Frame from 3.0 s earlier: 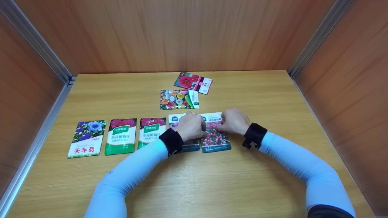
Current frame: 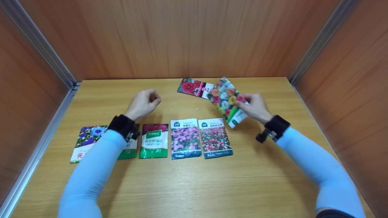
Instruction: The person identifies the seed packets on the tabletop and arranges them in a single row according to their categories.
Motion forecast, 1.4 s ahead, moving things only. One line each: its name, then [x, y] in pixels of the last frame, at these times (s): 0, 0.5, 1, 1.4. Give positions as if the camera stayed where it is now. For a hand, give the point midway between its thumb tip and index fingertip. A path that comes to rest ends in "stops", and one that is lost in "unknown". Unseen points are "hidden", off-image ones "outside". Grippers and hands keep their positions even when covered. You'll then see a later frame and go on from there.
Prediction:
seed packet with multicolored flowers: [228, 102] [247, 128] [247, 133] [246, 133]
left hand: [157, 101] [139, 112] [137, 118] [140, 121]
right hand: [233, 103] [253, 131] [256, 137] [244, 125]

